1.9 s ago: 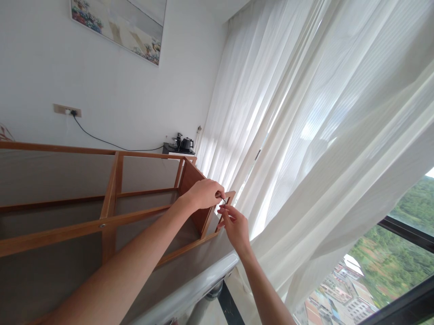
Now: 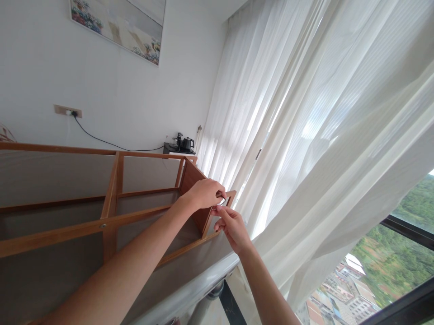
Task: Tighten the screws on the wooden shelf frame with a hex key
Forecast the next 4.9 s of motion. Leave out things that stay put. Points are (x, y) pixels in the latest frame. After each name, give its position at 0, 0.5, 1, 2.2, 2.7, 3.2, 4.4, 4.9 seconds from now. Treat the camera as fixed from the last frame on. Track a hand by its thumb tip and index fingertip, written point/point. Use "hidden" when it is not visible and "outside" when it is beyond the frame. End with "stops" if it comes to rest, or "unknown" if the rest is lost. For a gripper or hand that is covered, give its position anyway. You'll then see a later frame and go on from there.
right hand: (219, 206)/(212, 211) (218, 205)/(212, 210) (218, 207)/(211, 209) (222, 209)/(218, 214) (218, 206)/(215, 211) (217, 207)/(214, 211) (224, 209)/(221, 211) (231, 209)/(225, 209)

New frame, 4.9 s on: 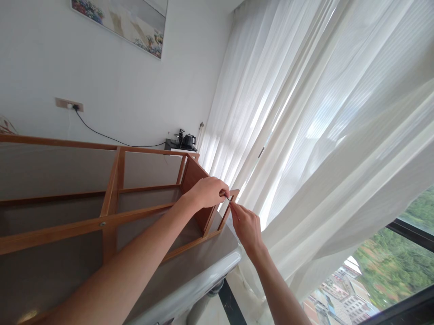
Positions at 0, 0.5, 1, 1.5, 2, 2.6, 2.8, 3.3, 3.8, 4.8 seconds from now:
right hand: (234, 208)/(228, 207) (239, 207)/(230, 203) (221, 208)/(219, 211) (221, 204)/(217, 208) (221, 209)/(219, 212) (229, 208)/(225, 210) (230, 207)/(226, 208) (234, 206)/(229, 206) (233, 207)/(228, 205) (236, 204)/(230, 205)

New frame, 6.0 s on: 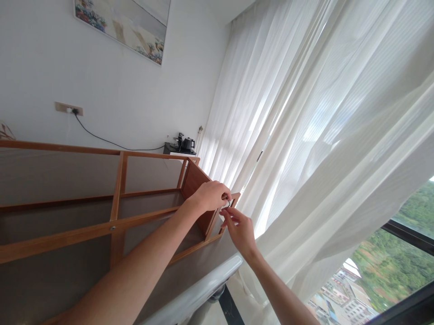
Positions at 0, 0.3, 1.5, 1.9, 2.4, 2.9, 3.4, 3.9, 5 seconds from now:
right hand: (224, 211)/(220, 215) (228, 211)/(224, 214) (226, 213)/(224, 218) (231, 210)/(227, 214) (237, 209)/(230, 209) (223, 209)/(218, 215) (229, 210)/(225, 215) (232, 210)/(226, 211) (231, 210)/(227, 216)

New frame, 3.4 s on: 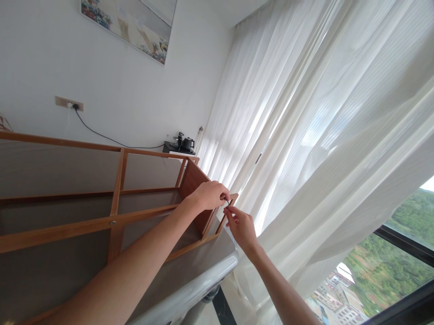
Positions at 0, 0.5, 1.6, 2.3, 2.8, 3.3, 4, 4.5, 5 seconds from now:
right hand: (227, 210)/(223, 215) (229, 210)/(224, 210) (228, 210)/(224, 216) (239, 210)/(231, 205) (236, 209)/(229, 206) (242, 209)/(231, 202) (232, 212)/(227, 209) (233, 209)/(227, 207) (232, 209)/(227, 213)

